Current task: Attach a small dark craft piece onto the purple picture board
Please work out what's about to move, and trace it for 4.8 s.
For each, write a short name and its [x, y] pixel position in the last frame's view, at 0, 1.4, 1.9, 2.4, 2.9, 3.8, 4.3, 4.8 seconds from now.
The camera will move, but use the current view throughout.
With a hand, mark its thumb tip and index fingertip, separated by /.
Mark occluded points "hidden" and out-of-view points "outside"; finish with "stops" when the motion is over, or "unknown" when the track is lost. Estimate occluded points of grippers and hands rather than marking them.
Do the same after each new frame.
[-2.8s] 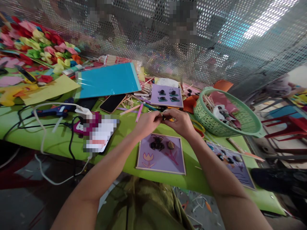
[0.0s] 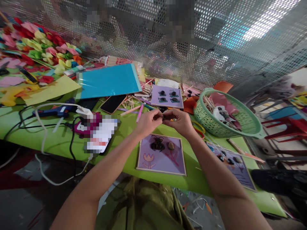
small dark pebble: [163, 118] [164, 117] [163, 118] [164, 116] [166, 115] [164, 123] [158, 130] [154, 141]
small white tape backing strip: hidden hidden hidden hidden [161, 113] [117, 181] hidden hidden
left hand: [161, 119]/[161, 121] [163, 118]/[160, 121] [162, 118]/[161, 120] [161, 116]/[160, 118] [158, 113]/[157, 115] [114, 184]/[114, 190] [89, 195]/[87, 204] [129, 165]/[132, 161]
right hand: [160, 122]/[162, 118] [159, 121]/[161, 119] [160, 121]/[161, 119] [162, 122]/[163, 115] [166, 121]/[165, 113] [161, 127]/[162, 124] [159, 133]/[154, 131] [156, 142]/[151, 142]

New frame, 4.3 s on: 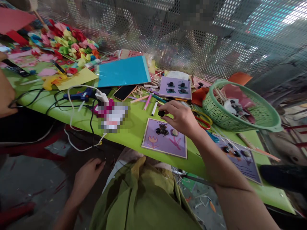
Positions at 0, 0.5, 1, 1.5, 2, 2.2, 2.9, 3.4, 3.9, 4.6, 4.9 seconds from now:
small dark pebble: [162, 113] [157, 121] [163, 116] [160, 116] [159, 117] [158, 118] [160, 134] [154, 136] [154, 135] [158, 135] [158, 139]
left hand: [102, 163]/[100, 169] [134, 138]/[137, 137] [150, 127]/[151, 123] [158, 119]/[160, 111] [157, 117]/[159, 112] [151, 120]/[153, 111] [143, 136]/[145, 135] [153, 132]/[156, 134] [154, 139]/[153, 133] [157, 138]/[153, 130] [148, 135]/[146, 132]
right hand: [162, 115]/[158, 113] [158, 122]/[154, 121] [163, 122]/[160, 114] [161, 121]/[159, 115] [160, 120]/[158, 116] [155, 123]/[157, 117] [155, 137]/[160, 134] [155, 136]/[150, 135] [155, 139]/[148, 130] [159, 137]/[155, 134] [158, 139]/[155, 139]

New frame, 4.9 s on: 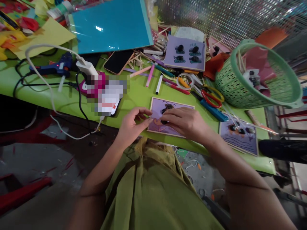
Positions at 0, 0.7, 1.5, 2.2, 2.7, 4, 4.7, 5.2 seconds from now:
left hand: [153, 119]/[151, 115] [151, 123]/[151, 122] [153, 135]/[158, 129] [153, 133]/[161, 128] [150, 129]/[154, 124] [150, 99]/[153, 93] [167, 86]/[165, 92] [163, 84]/[164, 85]
right hand: [164, 123]/[160, 122] [159, 127]/[155, 127] [170, 129]/[162, 125] [169, 130]/[158, 124] [184, 138]/[182, 127] [192, 115]/[188, 115] [193, 115]/[190, 112] [198, 112]/[200, 102]

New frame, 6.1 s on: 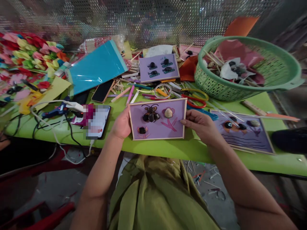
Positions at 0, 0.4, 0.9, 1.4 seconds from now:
purple picture board with butterfly and flowers: [158, 119] [157, 120] [154, 125] [154, 125]
left hand: [130, 101]/[145, 103] [131, 102]/[143, 102] [132, 106]/[138, 100] [146, 120]/[150, 116]
right hand: [179, 121]/[182, 121] [177, 121]/[180, 121] [175, 122]/[175, 113] [177, 123]/[175, 115]

